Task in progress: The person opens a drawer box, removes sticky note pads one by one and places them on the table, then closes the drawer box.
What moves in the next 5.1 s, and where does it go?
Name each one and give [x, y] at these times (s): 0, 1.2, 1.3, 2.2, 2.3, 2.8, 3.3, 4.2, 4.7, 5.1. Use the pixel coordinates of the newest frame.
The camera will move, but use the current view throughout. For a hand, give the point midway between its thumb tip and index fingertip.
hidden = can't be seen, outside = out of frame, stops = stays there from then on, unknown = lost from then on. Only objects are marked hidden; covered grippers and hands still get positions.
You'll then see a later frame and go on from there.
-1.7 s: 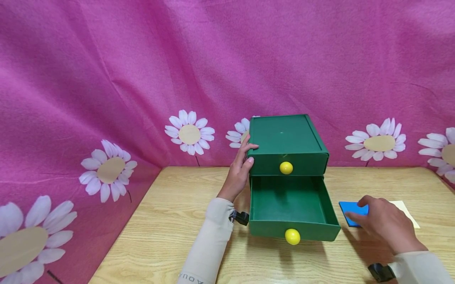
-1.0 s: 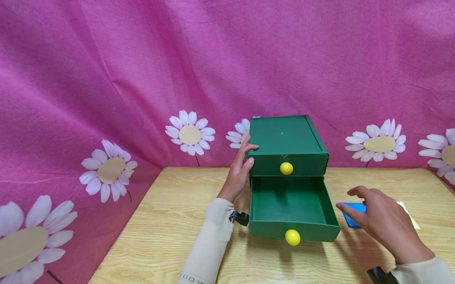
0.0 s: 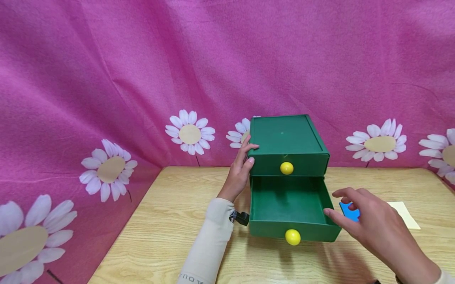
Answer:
green drawer with yellow knob: [291, 213] [291, 213] [291, 213] [291, 213] [291, 213] [292, 213] [291, 211] [290, 204] [290, 201] [290, 198]
right hand: [327, 202] [297, 230] [295, 233] [286, 243] [286, 243] [289, 240] [288, 236] [287, 223] [287, 217] [287, 211]

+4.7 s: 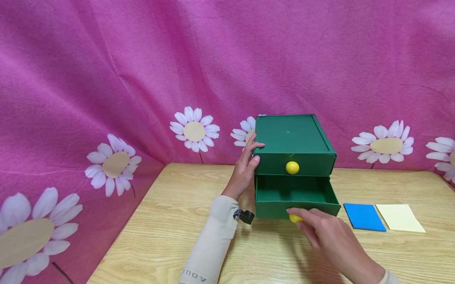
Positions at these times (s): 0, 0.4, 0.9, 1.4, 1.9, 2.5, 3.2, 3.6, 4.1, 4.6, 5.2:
green drawer with yellow knob: [295, 200] [294, 198] [293, 194] [292, 191] [292, 188] [292, 186] stops
right hand: [291, 217] [291, 211] [290, 205] [289, 199] [288, 195] [287, 192] [287, 191] stops

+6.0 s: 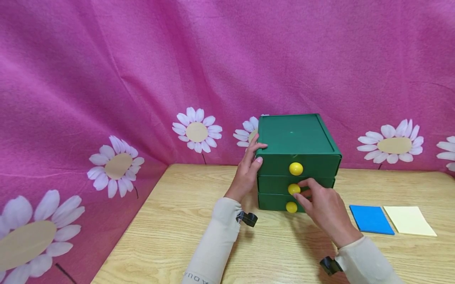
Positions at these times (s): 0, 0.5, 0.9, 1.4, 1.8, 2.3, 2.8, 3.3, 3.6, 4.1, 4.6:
right hand: [296, 189] [297, 192] [296, 193] [294, 198] [292, 203] [290, 205] [288, 206] [288, 207] [287, 206] [288, 208] [289, 211]

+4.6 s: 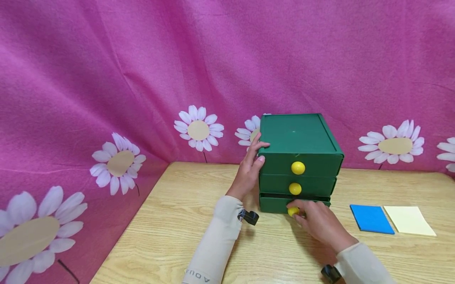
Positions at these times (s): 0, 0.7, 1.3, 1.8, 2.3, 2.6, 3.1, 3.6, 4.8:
green drawer with yellow knob: [294, 204] [295, 207] [295, 210] [296, 212] [297, 214] [297, 215] [297, 217] stops
right hand: [290, 210] [290, 214] [291, 220] [292, 225] [293, 228] [294, 231] [294, 237] [296, 241] [297, 236]

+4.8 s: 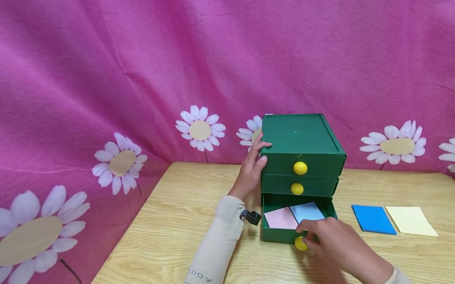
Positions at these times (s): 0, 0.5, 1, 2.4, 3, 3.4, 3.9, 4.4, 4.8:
pink sticky note pad: [281, 219] [281, 219] [281, 219] [268, 219] [267, 217] [265, 216] [265, 217] [266, 214] [267, 213]
right hand: [299, 237] [294, 221] [285, 215] [278, 215] stops

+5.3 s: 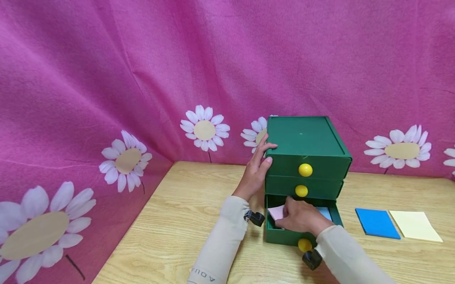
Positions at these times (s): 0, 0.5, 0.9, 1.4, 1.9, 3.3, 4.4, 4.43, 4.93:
pink sticky note pad: [279, 213] [280, 212] [280, 211] [280, 210] [283, 207] [326, 214] [371, 228] [374, 229] [393, 235]
right hand: [281, 215] [281, 216] [282, 215] [283, 213] [285, 208] [327, 214] [371, 225] [373, 226] [392, 235]

